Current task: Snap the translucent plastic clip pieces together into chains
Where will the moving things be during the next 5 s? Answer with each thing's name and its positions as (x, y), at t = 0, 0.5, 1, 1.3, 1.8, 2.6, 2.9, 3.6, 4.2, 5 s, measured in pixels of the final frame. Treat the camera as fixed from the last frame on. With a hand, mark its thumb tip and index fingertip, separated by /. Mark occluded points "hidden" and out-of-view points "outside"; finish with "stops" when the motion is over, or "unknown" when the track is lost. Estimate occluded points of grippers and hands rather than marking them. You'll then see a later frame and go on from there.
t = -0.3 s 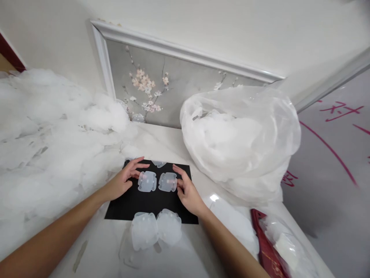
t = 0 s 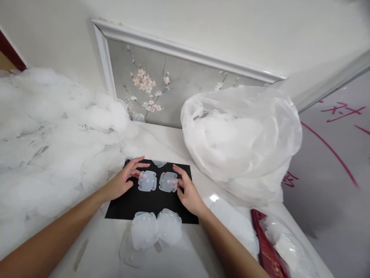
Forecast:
translucent plastic clip piece: (168, 181) (168, 182) (175, 181) (174, 182) (171, 191) hidden hidden hidden hidden hidden
translucent plastic clip piece: hidden hidden hidden hidden hidden (132, 154) (131, 153) (144, 180) stops
translucent plastic clip piece: (160, 162) (160, 162) (160, 162) (160, 162) (160, 162) (157, 160) (157, 159) (160, 170) (166, 176) (169, 173)
left hand: (130, 184)/(145, 158) (131, 187)/(150, 163) (143, 169)/(143, 172) (143, 170)/(146, 168) (146, 177)/(150, 176) (128, 156)/(134, 146) (131, 152)/(136, 142) (141, 178)/(147, 167) (137, 183)/(147, 165) (137, 183)/(149, 168)
right hand: (176, 190)/(173, 168) (175, 189)/(168, 173) (182, 175)/(179, 174) (182, 175)/(178, 174) (176, 184)/(175, 183) (162, 163)/(158, 164) (163, 159)/(162, 154) (164, 167)/(162, 158) (176, 181)/(172, 164) (118, 272)/(110, 277)

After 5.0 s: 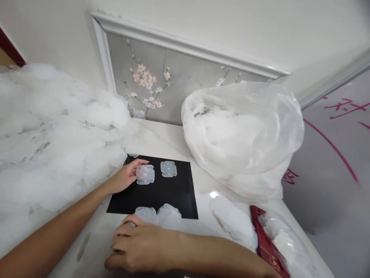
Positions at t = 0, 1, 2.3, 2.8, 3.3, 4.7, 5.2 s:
translucent plastic clip piece: hidden hidden (133, 153) (133, 153) (133, 153) (133, 149) (142, 173)
translucent plastic clip piece: hidden hidden hidden hidden hidden (151, 158) (163, 174)
left hand: (137, 179)/(149, 164) (139, 178)/(148, 164) (134, 180)/(150, 160) (143, 163)/(148, 165) (143, 162)/(149, 166) (136, 141)/(132, 145) (137, 157)/(146, 162)
right hand: (119, 263)/(111, 268) (126, 223)/(116, 229) (176, 174)/(165, 167) (169, 168)/(168, 166) (171, 166)/(169, 165) (155, 152)/(156, 157) (171, 169)/(169, 168)

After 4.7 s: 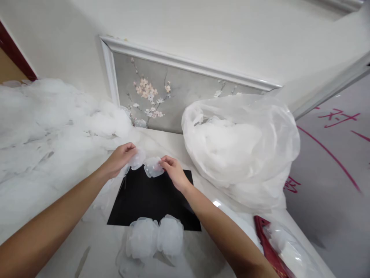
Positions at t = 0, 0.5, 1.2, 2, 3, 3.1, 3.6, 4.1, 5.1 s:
translucent plastic clip piece: (136, 158) (145, 183) (145, 184) (146, 183) (145, 195) (140, 197) (142, 198) hidden hidden
translucent plastic clip piece: (154, 167) (166, 184) (170, 184) (169, 183) (171, 195) (171, 197) (170, 197) hidden hidden
left hand: (140, 150)/(135, 154) (140, 166)/(149, 171) (142, 168)/(150, 172) (139, 190)/(148, 174) (147, 193)/(149, 192) (146, 195)/(155, 181) (145, 197)/(144, 197) unknown
right hand: (158, 161)/(159, 166) (174, 178)/(172, 177) (175, 178)/(173, 180) (179, 171)/(172, 178) (171, 193)/(170, 191) (173, 194)/(166, 185) (172, 192)/(168, 191) (180, 196)/(166, 204) (156, 187)/(160, 183)

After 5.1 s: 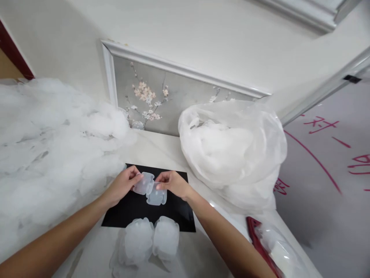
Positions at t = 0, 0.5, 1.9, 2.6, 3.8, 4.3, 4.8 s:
translucent plastic clip piece: (157, 194) (163, 191) (164, 181) (165, 184) hidden hidden hidden
stack of translucent clip pieces: (139, 240) (139, 240) (139, 240) (139, 240) (160, 192) hidden hidden
stack of translucent clip pieces: (166, 237) (166, 237) (166, 237) (166, 237) (171, 194) hidden hidden
left hand: (146, 174)/(138, 178) (142, 170)/(144, 177) (146, 176)/(145, 173) (144, 178)/(148, 172) (163, 179)/(159, 175) (140, 175)/(143, 177) (79, 170)/(83, 166)
right hand: (153, 188)/(157, 185) (169, 177)/(164, 180) (171, 179)/(169, 177) (172, 178)/(168, 177) (167, 192)/(165, 185) (222, 126)/(235, 112) (221, 114)/(219, 114)

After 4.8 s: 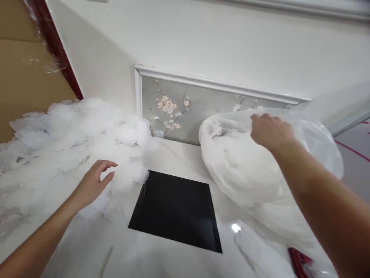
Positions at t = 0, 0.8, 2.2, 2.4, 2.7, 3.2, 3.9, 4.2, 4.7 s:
handful of loose clip pieces: hidden (107, 170) (170, 162) stops
translucent plastic clip piece: hidden hidden (173, 188) (178, 190) (189, 199) (186, 210) (180, 230) (181, 206) (187, 203)
left hand: (115, 170)/(117, 167) (104, 174)/(101, 160) (153, 171)/(158, 168) (155, 172)/(160, 169) (150, 169)/(156, 161) (165, 185)/(159, 187) (156, 181)/(165, 187) (156, 180)/(166, 184) (166, 198)/(169, 199)
right hand: (251, 121)/(248, 120) (111, 173)/(107, 159) (182, 189)/(178, 190) (185, 199)/(185, 201) (195, 191)/(196, 195) (195, 199)/(188, 203) (187, 222)/(191, 230) (189, 202)/(184, 204) (195, 209)/(189, 209)

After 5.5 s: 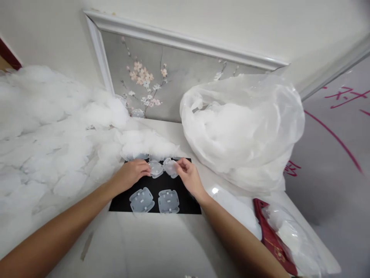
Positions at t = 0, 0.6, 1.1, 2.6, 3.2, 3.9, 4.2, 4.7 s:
translucent plastic clip piece: (154, 168) (145, 171) (145, 172) (143, 207) (143, 207) (143, 207) (143, 207) hidden
translucent plastic clip piece: (171, 168) (167, 173) (168, 174) (167, 210) (167, 210) (167, 210) (167, 210) hidden
translucent plastic clip piece: hidden hidden hidden (142, 158) (143, 173) (145, 174) (145, 175) (143, 207)
translucent plastic clip piece: hidden hidden hidden (157, 175) (167, 177) (166, 177) (166, 177) (169, 206)
left hand: (152, 174)/(150, 174) (142, 159)/(144, 164) (139, 156)/(144, 164) (139, 161)/(141, 159) (143, 162)/(138, 169) (141, 158)/(147, 166) (144, 165)/(148, 167) (143, 198)/(152, 198)
right hand: (172, 165)/(173, 168) (176, 162)/(171, 166) (177, 161)/(170, 166) (163, 175)/(161, 165) (172, 169)/(173, 168) (176, 166)/(172, 168) (171, 177)/(172, 167) (178, 200)/(170, 193)

